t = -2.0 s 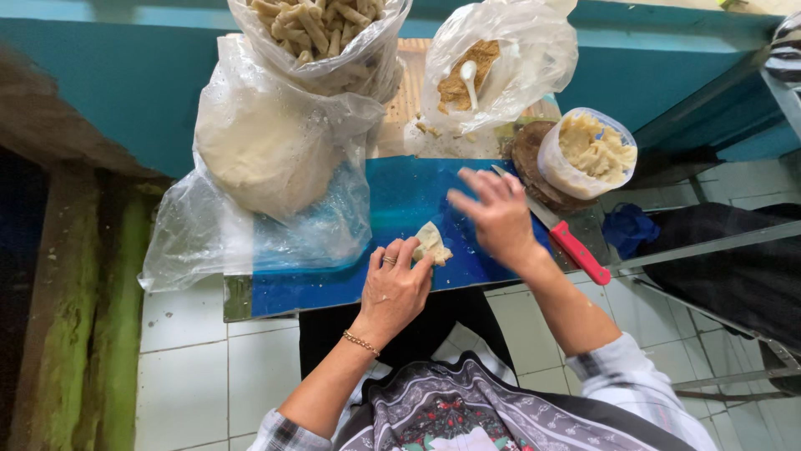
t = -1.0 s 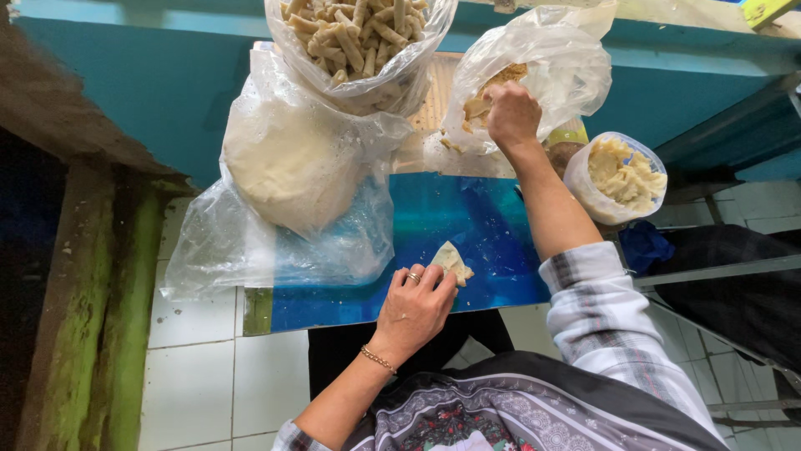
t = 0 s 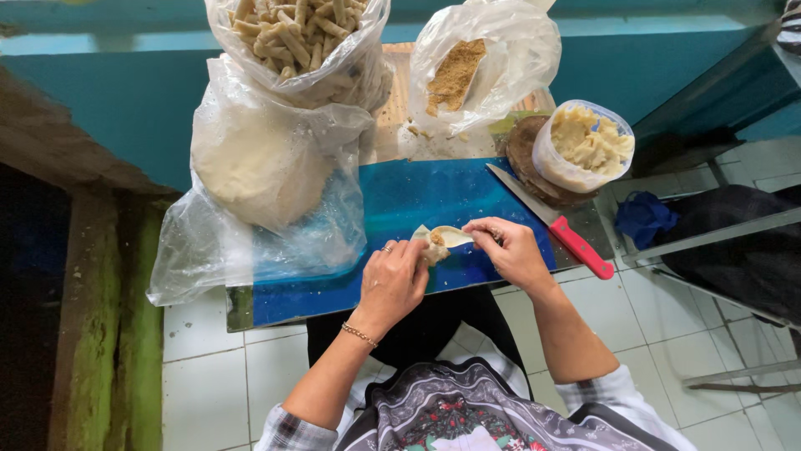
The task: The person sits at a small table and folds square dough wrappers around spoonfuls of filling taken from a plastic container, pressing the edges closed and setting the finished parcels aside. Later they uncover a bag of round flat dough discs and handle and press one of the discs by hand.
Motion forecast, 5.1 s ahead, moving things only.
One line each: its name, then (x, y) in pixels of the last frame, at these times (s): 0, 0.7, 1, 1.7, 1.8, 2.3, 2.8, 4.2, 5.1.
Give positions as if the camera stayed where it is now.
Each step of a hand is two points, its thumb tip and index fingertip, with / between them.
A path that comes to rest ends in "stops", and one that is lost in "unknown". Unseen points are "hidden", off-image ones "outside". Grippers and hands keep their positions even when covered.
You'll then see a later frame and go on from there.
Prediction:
white plastic spoon: (456, 237) (435, 247) (450, 208) (445, 82) stops
left hand: (422, 263)/(424, 250) (404, 260)/(404, 252) (400, 261)/(399, 253) (415, 261)/(406, 256) (416, 261)/(406, 257) (415, 258)/(413, 254) (424, 269)/(423, 261) (417, 243)/(414, 242) (426, 261)/(424, 256)
right hand: (474, 232)/(467, 228) (460, 258)/(445, 241) (487, 211)/(470, 200) (452, 242)/(459, 236) (446, 256)/(456, 247) (441, 255)/(449, 245) (437, 266)/(446, 249) (427, 254)/(428, 246) (434, 252)/(435, 246)

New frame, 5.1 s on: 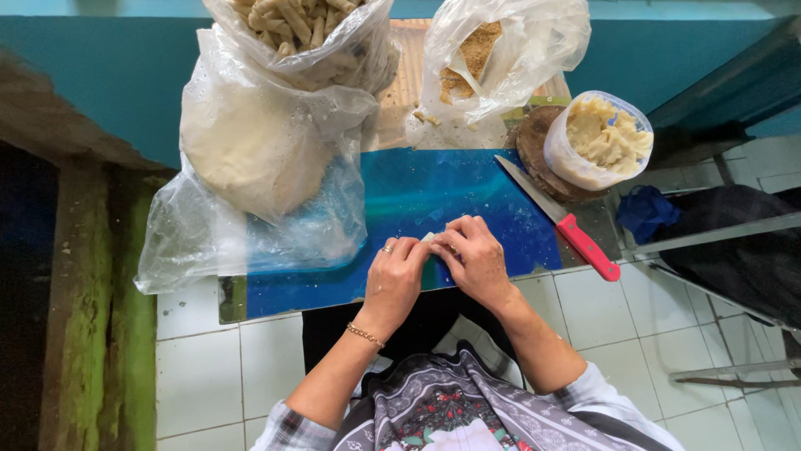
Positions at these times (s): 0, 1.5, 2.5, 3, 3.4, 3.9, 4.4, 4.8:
small triangular dough wrapper: (431, 241) (421, 156) hidden hidden hidden hidden hidden hidden
clear plastic bag of dough discs: (259, 169) (259, 169) (259, 169) (270, 162) (261, 156) (253, 151) (240, 179) (262, 145)
left hand: (427, 254)/(426, 250) (383, 271)/(382, 262) (153, 229)/(129, 220) (168, 236)/(192, 223) (157, 305)/(182, 264) (248, 234)/(261, 233) (267, 272)/(260, 281) (292, 189)/(284, 173)
right hand: (436, 246)/(437, 240) (427, 165)/(424, 149) (360, 162)/(365, 146) (342, 276)/(351, 220) (300, 284)/(298, 254) (301, 220)/(283, 204) (289, 161)/(264, 154) (383, 216)/(374, 212)

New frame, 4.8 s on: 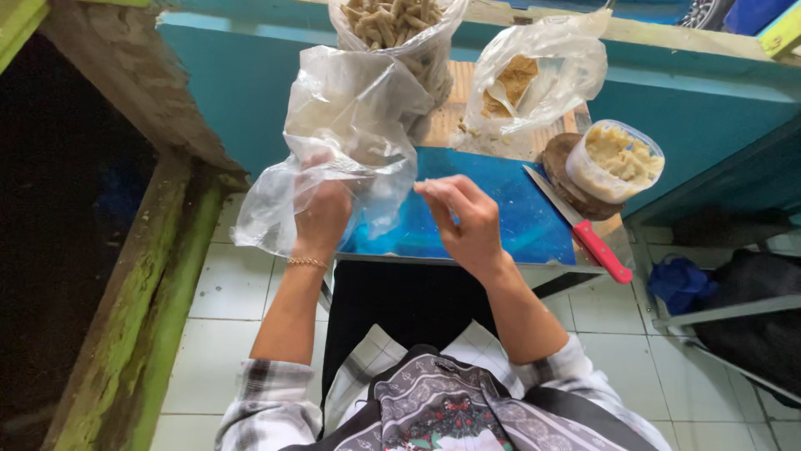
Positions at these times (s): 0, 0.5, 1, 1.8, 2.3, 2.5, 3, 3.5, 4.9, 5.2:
stack of round dough discs: hidden hidden hidden hidden (348, 144) (339, 155) (360, 274) (508, 209) (492, 196) (492, 196)
left hand: (351, 182)/(348, 168) (371, 133)/(346, 116) (382, 141)/(370, 117) (344, 148)/(342, 137) (325, 154)/(331, 135) (322, 184)/(321, 174) (335, 299)/(343, 297) (396, 263)/(396, 262) (356, 139)/(349, 130) (345, 131)/(346, 122)
right hand: (425, 193)/(420, 186) (448, 244)/(443, 237) (429, 236)/(434, 209) (409, 162)/(397, 145) (347, 285)/(333, 274) (357, 235)/(352, 205) (413, 270)/(416, 240) (530, 212)/(523, 196) (523, 226)/(528, 213) (524, 225)/(529, 214)

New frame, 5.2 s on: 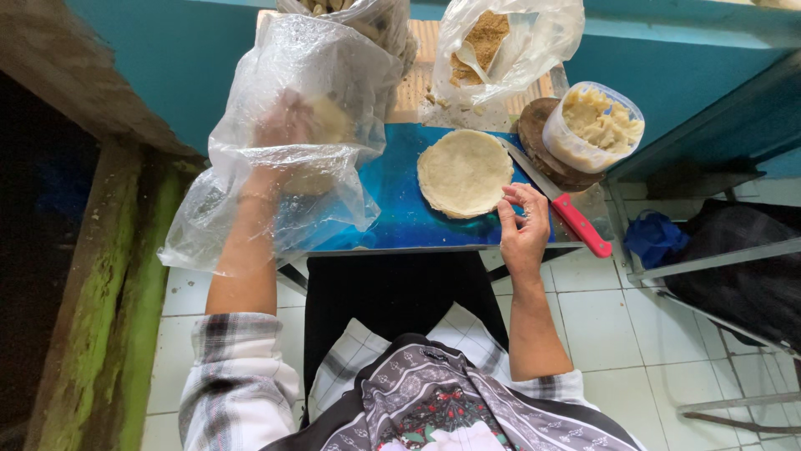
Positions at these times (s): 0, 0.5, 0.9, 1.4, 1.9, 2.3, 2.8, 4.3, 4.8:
clear plastic bag of dough discs: (293, 138) (293, 139) (295, 139) (291, 141) (291, 141) (295, 156) (292, 159) (293, 136) (315, 138)
thin dough disc with a hole: hidden hidden hidden (292, 194) (407, 301) (436, 268) hidden hidden (385, 275)
left hand: (299, 109)/(300, 98) (319, 142)/(310, 128) (284, 163)/(283, 142) (295, 222)/(296, 221) (412, 291)/(401, 255) (318, 267)/(305, 246) (281, 266)/(228, 258) (239, 186)/(278, 174) (286, 190)/(286, 174)
right hand: (501, 201)/(505, 188) (502, 201)/(507, 188) (500, 202)/(504, 189) (468, 209)/(471, 193) (420, 277)/(411, 256) (430, 274)/(417, 240) (340, 270)/(335, 262) (331, 205)/(314, 202) (375, 223)/(370, 194)

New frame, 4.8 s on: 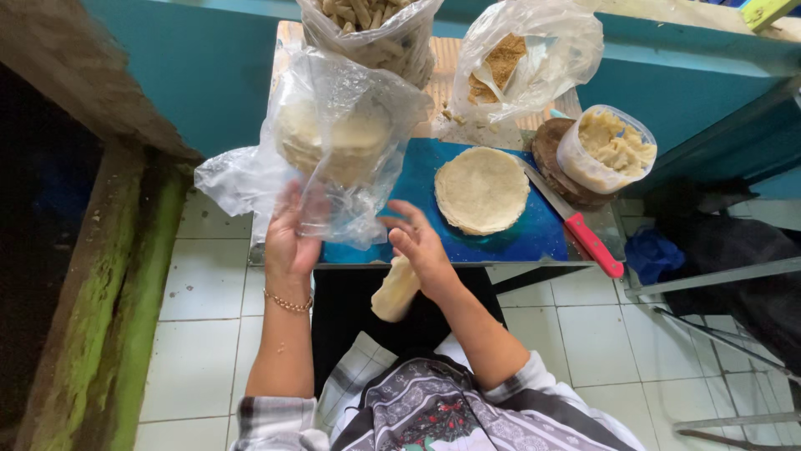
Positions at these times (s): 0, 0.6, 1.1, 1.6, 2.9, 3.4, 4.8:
stack of round dough discs: (482, 190) (482, 190) (482, 190) (482, 190) (469, 211) (507, 227) (519, 217)
thin dough disc with a hole: (397, 288) (380, 243) (382, 270) (447, 284) (413, 244) (411, 228) (413, 232)
left hand: (297, 198)/(297, 183) (271, 184)/(273, 176) (340, 207)/(317, 178) (442, 268)/(442, 259) (411, 205)/(405, 210) (409, 196)/(407, 199) (414, 276)/(410, 263)
right hand: (389, 236)/(382, 206) (375, 207)/(360, 199) (381, 238)/(383, 204) (458, 251)/(457, 227) (473, 200)/(495, 184) (516, 218)/(545, 200) (453, 271)/(455, 249)

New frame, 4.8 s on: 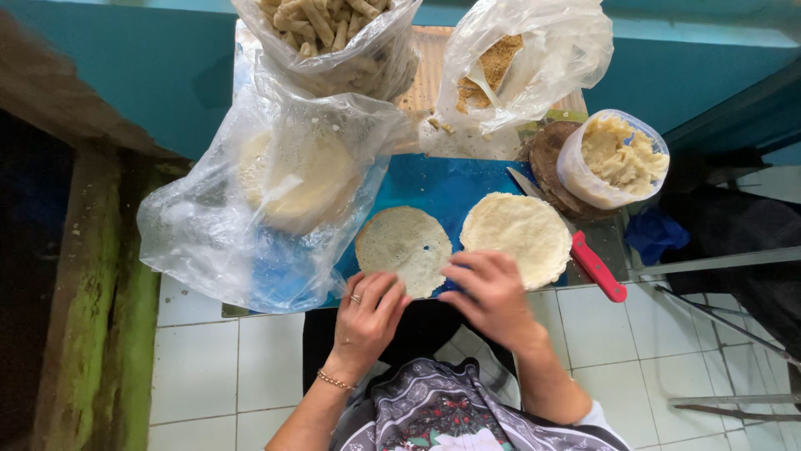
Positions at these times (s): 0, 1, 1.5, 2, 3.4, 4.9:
thin dough disc with a hole: (403, 251) (447, 314) (403, 229) stops
thin round dough disc: hidden hidden hidden hidden (510, 239) (568, 197)
left hand: (405, 299)/(401, 287) (423, 311)/(428, 297) (398, 235)/(398, 205) (424, 267)/(427, 249) (479, 290)/(484, 271) (472, 270)/(479, 242)
right hand: (447, 292)/(448, 270) (473, 284)/(469, 278) (435, 203)/(434, 181) unknown

